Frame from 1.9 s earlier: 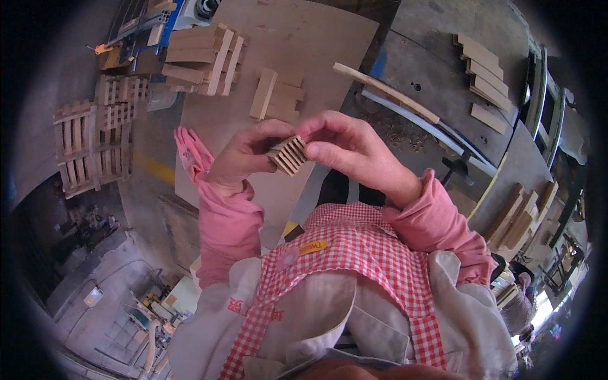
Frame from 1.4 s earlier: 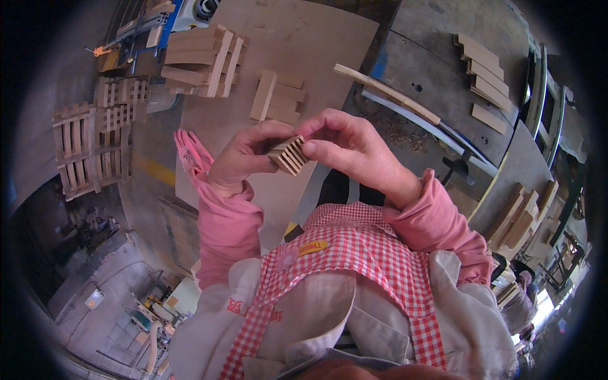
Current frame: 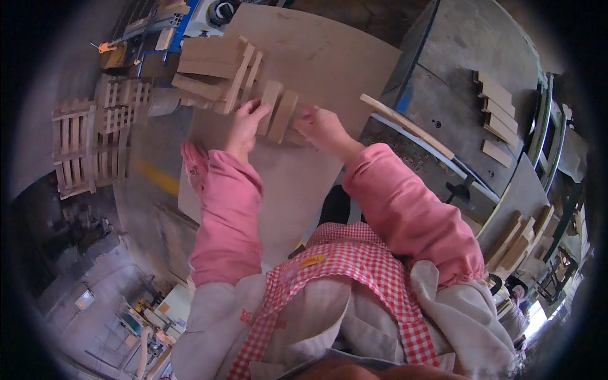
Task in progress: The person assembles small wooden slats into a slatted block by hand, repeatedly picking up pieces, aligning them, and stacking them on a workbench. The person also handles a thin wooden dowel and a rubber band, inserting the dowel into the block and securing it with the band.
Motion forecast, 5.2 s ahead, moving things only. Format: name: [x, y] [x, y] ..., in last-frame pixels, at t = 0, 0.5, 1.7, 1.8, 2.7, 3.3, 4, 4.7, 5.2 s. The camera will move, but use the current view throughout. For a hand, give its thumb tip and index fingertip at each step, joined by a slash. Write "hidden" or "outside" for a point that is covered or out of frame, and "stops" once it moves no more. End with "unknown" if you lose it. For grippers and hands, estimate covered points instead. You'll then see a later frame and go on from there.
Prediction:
single thin wooden slat: hidden hidden [404, 143] [442, 147] [510, 172] hidden hidden hidden hidden
bundle of wooden slats: [501, 130] [501, 130] [501, 130] [501, 130] [501, 130] [496, 129] [479, 125] [453, 116] [446, 116]
left hand: [267, 103]/[266, 101] [277, 110]/[267, 99] [383, 140]/[386, 134] [424, 140]/[426, 134] [487, 151]/[485, 145] [486, 126]/[480, 131] [473, 117]/[464, 115] [434, 114]/[445, 96] [439, 127]/[441, 97]
right hand: [298, 125]/[302, 115] [289, 120]/[294, 115] [425, 142]/[426, 127] [463, 149]/[461, 137] [516, 148]/[511, 137] [507, 141]/[509, 139] [491, 140]/[492, 140] [470, 143]/[476, 125] [448, 141]/[454, 113]

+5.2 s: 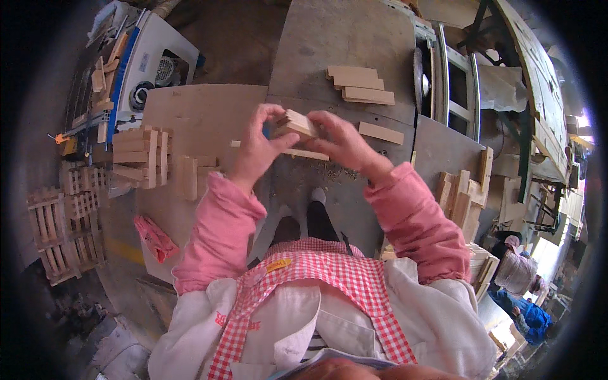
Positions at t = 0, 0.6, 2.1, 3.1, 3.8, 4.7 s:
bundle of wooden slats: [297, 126] [209, 195] [195, 256] [197, 253] [197, 190] [200, 178]
left hand: [296, 139]/[285, 113] [240, 198]/[221, 176] [222, 252]/[224, 226] [208, 251]/[227, 240] [183, 179]/[178, 171] [193, 170]/[186, 161]
right hand: [309, 146]/[307, 120] [231, 204]/[225, 179] [233, 257]/[220, 247] [235, 241]/[230, 226] [207, 175]/[215, 176] [204, 166]/[217, 171]

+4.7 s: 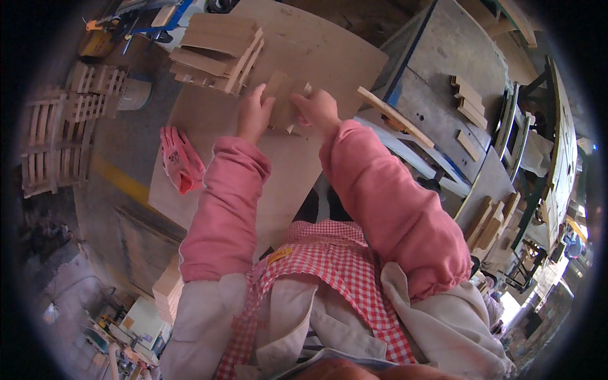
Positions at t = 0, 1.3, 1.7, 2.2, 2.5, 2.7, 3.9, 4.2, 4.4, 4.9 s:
bundle of wooden slats: [297, 107] [293, 109] [290, 109] [288, 106] [287, 104] [286, 105] [389, 172] [392, 177] [393, 180] [360, 172]
left hand: [272, 97]/[263, 85] [277, 100]/[263, 85] [279, 101]/[260, 86] [278, 99]/[263, 87] [277, 97]/[263, 86] [277, 99]/[261, 86] [380, 198]/[390, 173] [386, 201]/[392, 177] [387, 203]/[391, 179] [353, 197]/[358, 169]
right hand: [293, 98]/[300, 110] [300, 91]/[300, 86] [301, 90]/[312, 87] [289, 99]/[298, 104] [289, 97]/[297, 105] [290, 94]/[296, 103] [403, 192]/[408, 164] [404, 201]/[414, 168] [399, 204]/[411, 169] [364, 186]/[371, 155]

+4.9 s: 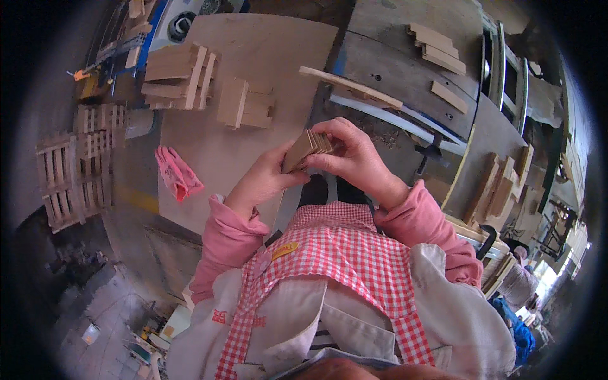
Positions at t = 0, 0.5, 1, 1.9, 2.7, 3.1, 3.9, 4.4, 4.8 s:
bundle of wooden slats: [307, 150] [274, 153] [265, 111] [260, 102] [250, 100] stops
single thin wooden slat: hidden hidden [224, 107] [236, 94] [233, 94] [233, 95] [251, 95] [383, 26] [400, 35]
left hand: [308, 176]/[311, 147] [279, 170]/[277, 148] [229, 117]/[219, 107] [238, 105]/[226, 92] [236, 102]/[227, 91] [235, 103]/[224, 93] [259, 109]/[261, 103] [384, 33]/[387, 45] [400, 42]/[406, 51]
right hand: [309, 163]/[312, 131] [281, 147]/[286, 127] [263, 103]/[273, 101] [255, 96]/[276, 95] [253, 102]/[257, 108] [256, 106]/[257, 110] [379, 126]/[374, 118] [455, 78]/[459, 77] [444, 71]/[446, 71]

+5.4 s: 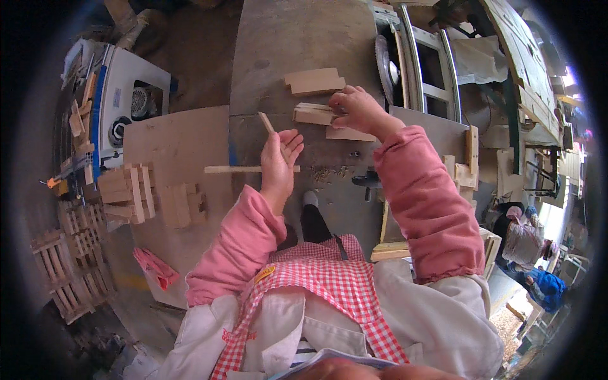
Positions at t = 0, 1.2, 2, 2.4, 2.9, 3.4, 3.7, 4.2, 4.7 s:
single thin wooden slat: [269, 128] [267, 116] [270, 115] [253, 118] [214, 212] [202, 247] [195, 231] [195, 230] [157, 204]
bundle of wooden slats: [316, 114] [312, 118] [317, 117] [308, 118] [238, 205] [205, 235] [193, 212] [194, 204] [191, 205]
left hand: [269, 132]/[287, 131] [270, 128]/[284, 124] [266, 113]/[284, 101] [249, 117]/[266, 104] [233, 220]/[230, 210] [214, 242]/[217, 240] [203, 223]/[208, 223] [203, 221]/[207, 222] [162, 212]/[162, 204]
right hand: [337, 119]/[333, 105] [324, 126]/[322, 108] [345, 123]/[344, 108] [316, 126]/[312, 101] [254, 202]/[243, 191] [212, 231]/[216, 223] [199, 209]/[207, 202] [199, 205]/[212, 199] [216, 202]/[222, 199]

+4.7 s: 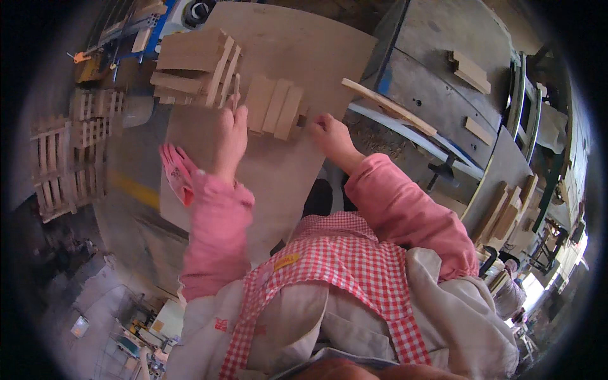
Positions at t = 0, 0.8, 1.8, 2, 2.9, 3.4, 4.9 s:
single thin wooden slat: [236, 95] [243, 90] [240, 98] [237, 112] [406, 74] [440, 74] [319, 134]
bundle of wooden slats: [472, 76] [472, 76] [472, 76] [471, 76] [450, 74] [469, 79] [356, 173]
left hand: [240, 107]/[239, 99] [249, 96]/[246, 100] [239, 109]/[235, 95] [246, 124]/[249, 109] [415, 85]/[416, 89] [445, 89]/[443, 96] [326, 155]/[324, 151]
right hand: [312, 124]/[315, 124] [300, 139]/[303, 136] [373, 115]/[369, 105] [460, 82]/[468, 67] [453, 87]/[457, 82] [461, 97]/[461, 86] [373, 198]/[372, 169]

